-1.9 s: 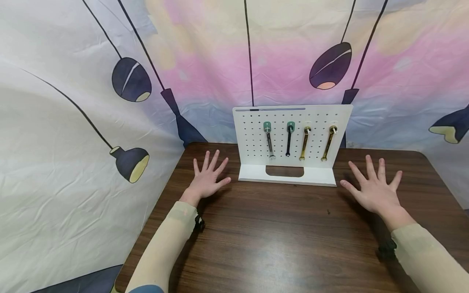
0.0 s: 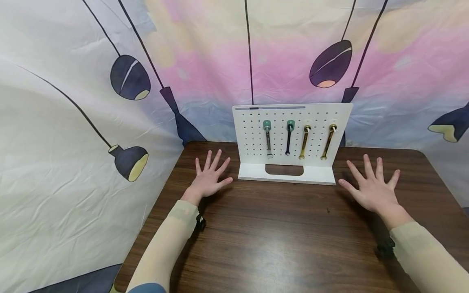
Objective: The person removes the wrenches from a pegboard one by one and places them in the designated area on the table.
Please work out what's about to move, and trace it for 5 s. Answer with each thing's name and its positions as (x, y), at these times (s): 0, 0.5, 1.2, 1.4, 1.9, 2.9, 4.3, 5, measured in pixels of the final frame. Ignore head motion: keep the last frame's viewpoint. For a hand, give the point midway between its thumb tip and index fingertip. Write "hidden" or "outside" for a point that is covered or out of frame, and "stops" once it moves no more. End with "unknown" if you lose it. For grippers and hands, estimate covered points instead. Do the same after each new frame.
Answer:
left hand: (224, 169) (225, 169) (226, 168) (225, 166) (226, 160) (236, 149) (229, 127) (231, 126)
right hand: (341, 171) (341, 172) (340, 172) (341, 171) (344, 169) (338, 164) (333, 155) (330, 156)

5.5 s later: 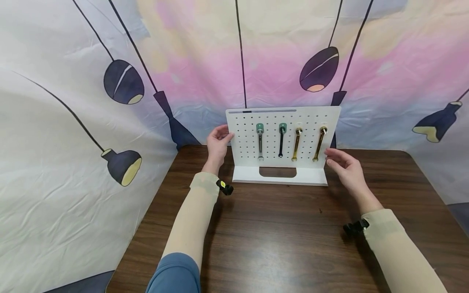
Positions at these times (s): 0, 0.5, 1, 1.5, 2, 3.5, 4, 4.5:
right hand: (322, 155) (321, 153) (320, 146) (320, 145) (318, 145) stops

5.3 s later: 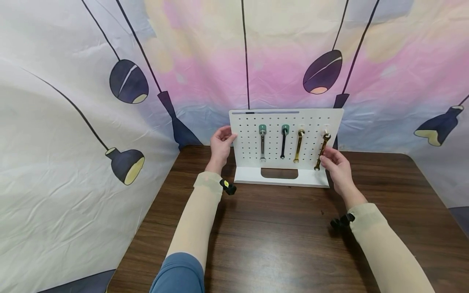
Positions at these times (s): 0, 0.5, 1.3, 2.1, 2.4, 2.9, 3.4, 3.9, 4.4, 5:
large gold combination wrench: (322, 151) (323, 155) (325, 157) stops

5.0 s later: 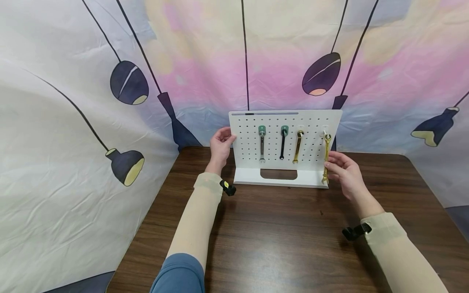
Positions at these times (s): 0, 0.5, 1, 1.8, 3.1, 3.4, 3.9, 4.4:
large gold combination wrench: (326, 160) (326, 159) (325, 158) (321, 163) (287, 187) (275, 192) (264, 199) (258, 203)
right hand: (320, 158) (320, 158) (320, 158) (316, 164) (281, 186) (269, 192) (257, 199) (253, 202)

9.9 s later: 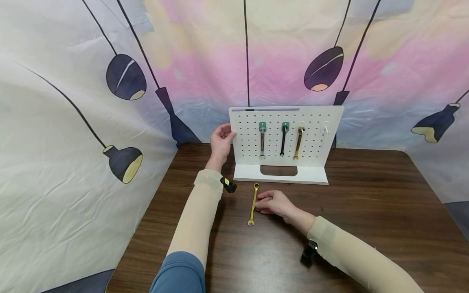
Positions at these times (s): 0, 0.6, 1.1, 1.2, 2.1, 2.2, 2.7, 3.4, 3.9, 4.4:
right hand: (250, 203) (255, 200) (272, 184) (275, 180) (295, 157) (296, 155) (297, 148) (297, 143) stops

